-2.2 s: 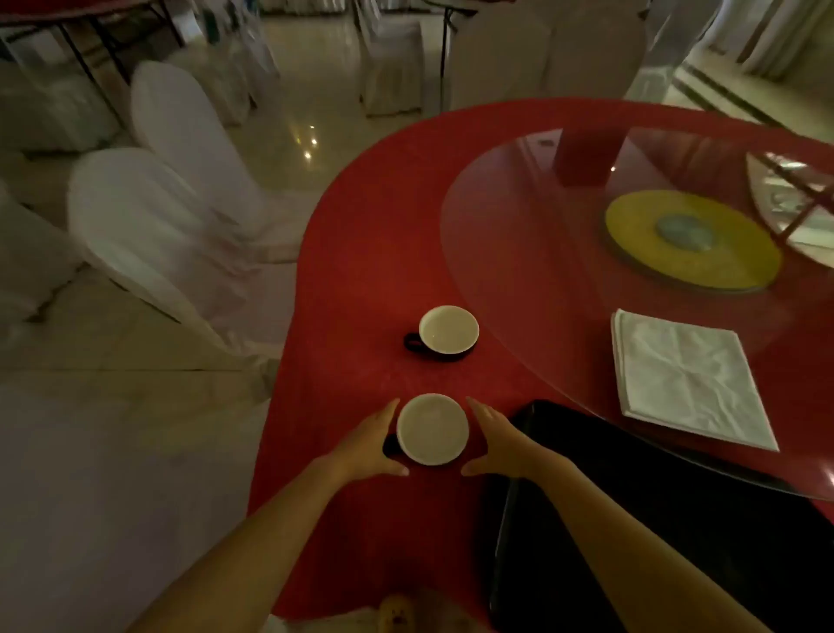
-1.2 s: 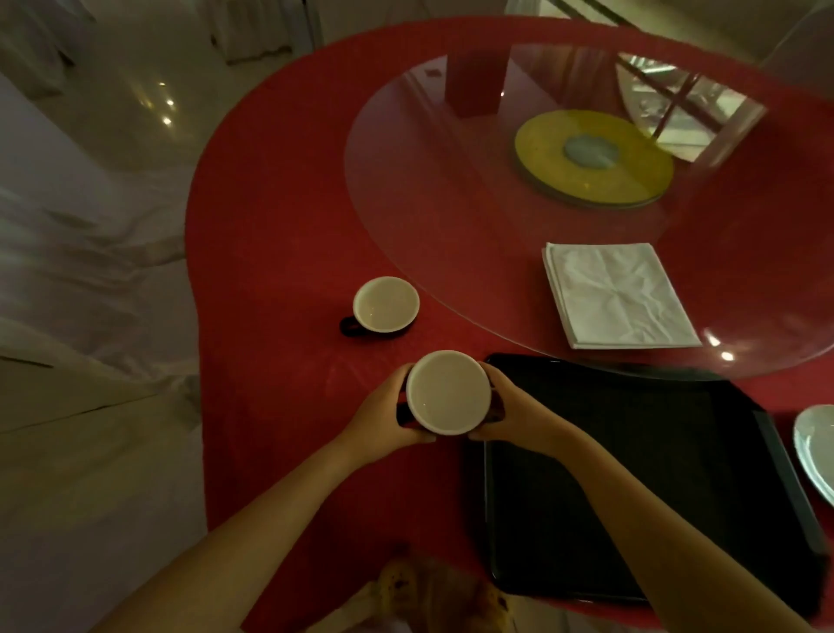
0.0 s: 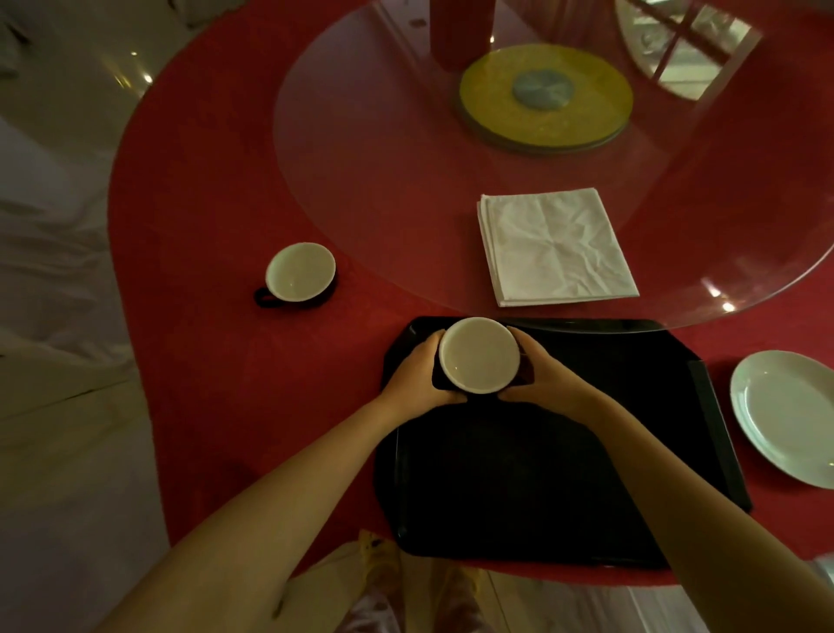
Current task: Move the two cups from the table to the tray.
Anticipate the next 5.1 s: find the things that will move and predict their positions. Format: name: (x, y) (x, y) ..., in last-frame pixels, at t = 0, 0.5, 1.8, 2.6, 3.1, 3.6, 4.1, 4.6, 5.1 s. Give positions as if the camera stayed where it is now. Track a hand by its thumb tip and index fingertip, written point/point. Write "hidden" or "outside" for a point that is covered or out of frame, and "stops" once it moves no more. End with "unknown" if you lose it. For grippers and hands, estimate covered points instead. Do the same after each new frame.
black cup with white interior: (300, 274) (300, 274) (296, 271) (374, 250) (484, 284) (535, 431) (509, 478) (499, 478) (521, 481)
left hand: (472, 398)/(452, 329) (393, 339)/(380, 284) (297, 309)/(283, 256) (378, 294)/(365, 231) (482, 331)/(465, 253) (526, 474)/(506, 386) (503, 520)/(479, 429) (495, 523)/(462, 429) (503, 424)/(490, 375)
right hand: (497, 399)/(498, 327) (453, 336)/(458, 277) (308, 308)/(325, 256) (388, 292)/(408, 232) (485, 332)/(507, 258) (531, 471)/(550, 379) (503, 516)/(526, 428) (494, 519)/(518, 429) (530, 494)/(541, 407)

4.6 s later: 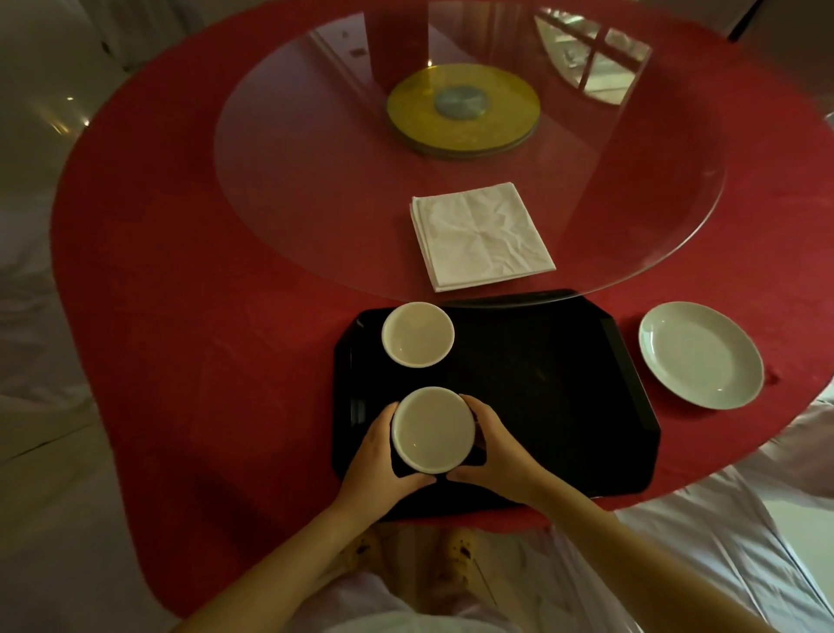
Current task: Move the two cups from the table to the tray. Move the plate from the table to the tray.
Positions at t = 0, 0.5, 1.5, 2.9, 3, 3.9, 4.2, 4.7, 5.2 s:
white round plate: (701, 355) (701, 355) (681, 358) (587, 334) (547, 334) (524, 365) stops
left hand: (441, 477)/(407, 401) (435, 386)/(422, 346) (667, 342)/(671, 304) (542, 326)/(550, 291) (504, 338)/(509, 300) (490, 370)/(473, 340) (497, 366)/(477, 337) (521, 331)/(504, 312) (453, 277)/(459, 263)
right hand: (441, 475)/(455, 393) (470, 448)/(476, 373) (730, 399)/(761, 372) (654, 353)/(661, 298) (610, 351)/(609, 298) (568, 364)/(569, 328) (572, 360)/(574, 328) (576, 323)/(574, 307) (542, 270)/(530, 261)

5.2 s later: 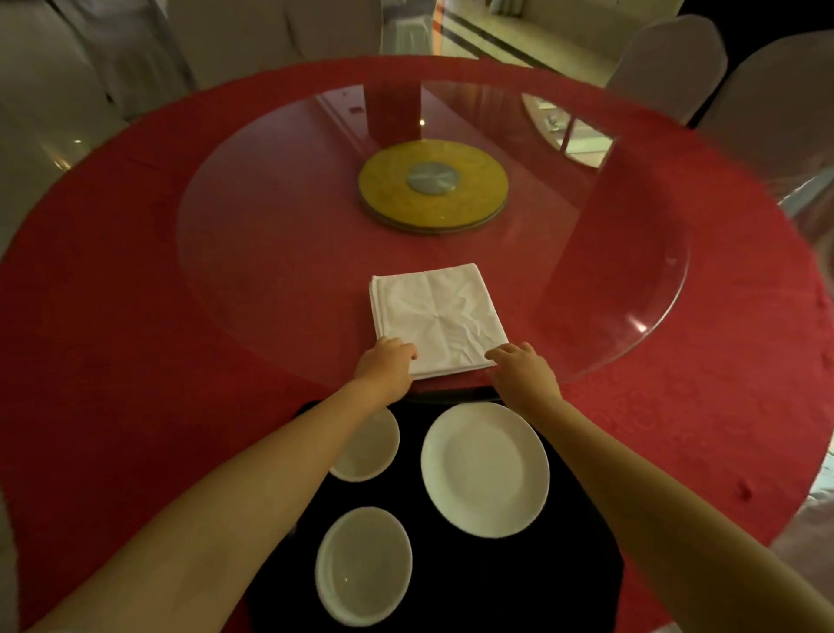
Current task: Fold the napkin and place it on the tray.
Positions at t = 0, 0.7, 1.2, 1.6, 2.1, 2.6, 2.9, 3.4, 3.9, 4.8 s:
white cloth napkin: (437, 320) (433, 324) (433, 329) (432, 333) (410, 327) (396, 333) (396, 340) (397, 345) (396, 344) (409, 323)
left hand: (404, 370)/(413, 353) (385, 372)/(395, 369) (390, 368)/(398, 371) (428, 340)/(443, 328) (400, 262)/(416, 279) (364, 294)/(366, 294) (352, 300)/(343, 283) (402, 332)/(405, 304) (370, 343)/(339, 319) (384, 308)/(369, 278)
right hand: (498, 366)/(487, 354) (510, 377)/(496, 368) (506, 366)/(502, 359) (499, 344)/(497, 345) (426, 319)/(427, 317) (385, 376)/(379, 367) (386, 378)/(381, 382) (416, 375)/(411, 346) (424, 343)/(427, 336) (426, 302)/(423, 299)

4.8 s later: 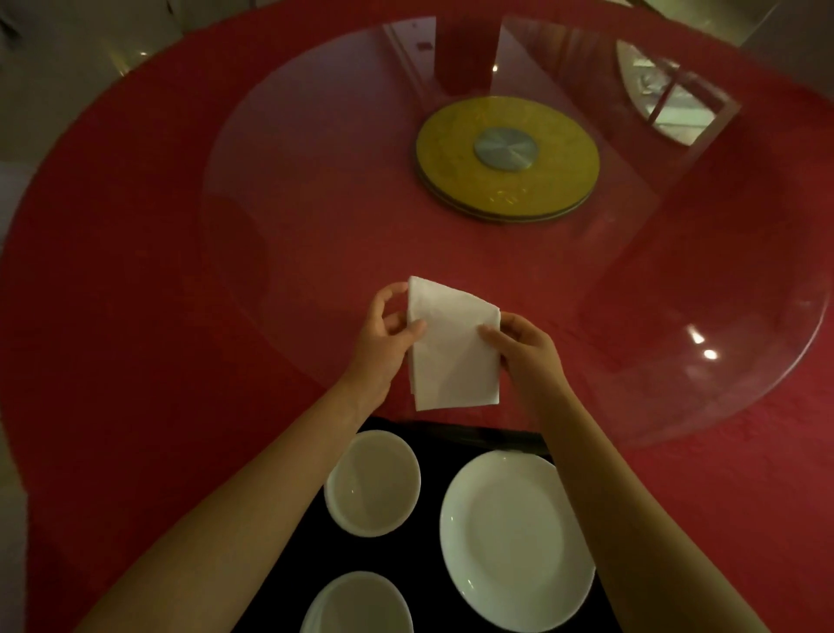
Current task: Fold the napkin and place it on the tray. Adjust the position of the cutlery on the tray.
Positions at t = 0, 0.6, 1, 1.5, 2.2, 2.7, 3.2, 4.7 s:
white round plate: (516, 540) (516, 540) (516, 540) (516, 540) (516, 540) (516, 540) (516, 524) (516, 518)
white cloth napkin: (453, 347) (508, 351) (506, 406) (502, 506) outside outside outside outside
left hand: (426, 324)/(412, 285) (483, 312)/(476, 307) (479, 367)/(482, 367) (478, 518)/(481, 466) outside outside/(440, 583) (486, 606)/(473, 573) outside
right hand: (480, 326)/(476, 320) (555, 303)/(557, 317) (533, 397)/(532, 363) (538, 528)/(544, 520) outside outside/(600, 625) (588, 592)/(577, 585) outside

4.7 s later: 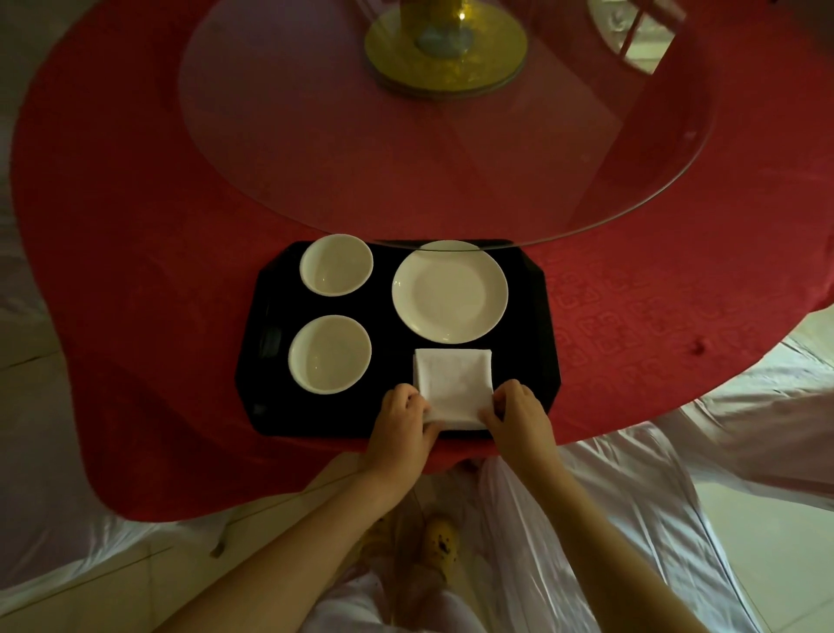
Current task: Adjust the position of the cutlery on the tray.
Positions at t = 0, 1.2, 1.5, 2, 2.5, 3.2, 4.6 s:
left hand: (442, 415)/(427, 404) (298, 398)/(271, 357) (307, 383)/(293, 340) (287, 368)/(301, 328) (313, 293)/(318, 249) (304, 324)/(311, 307) (332, 283)/(326, 267)
right hand: (485, 408)/(496, 402) (360, 394)/(367, 317) (339, 395)/(357, 328) (339, 403)/(373, 334) (349, 293)/(366, 254) (383, 331)/(379, 331) (491, 316)/(502, 310)

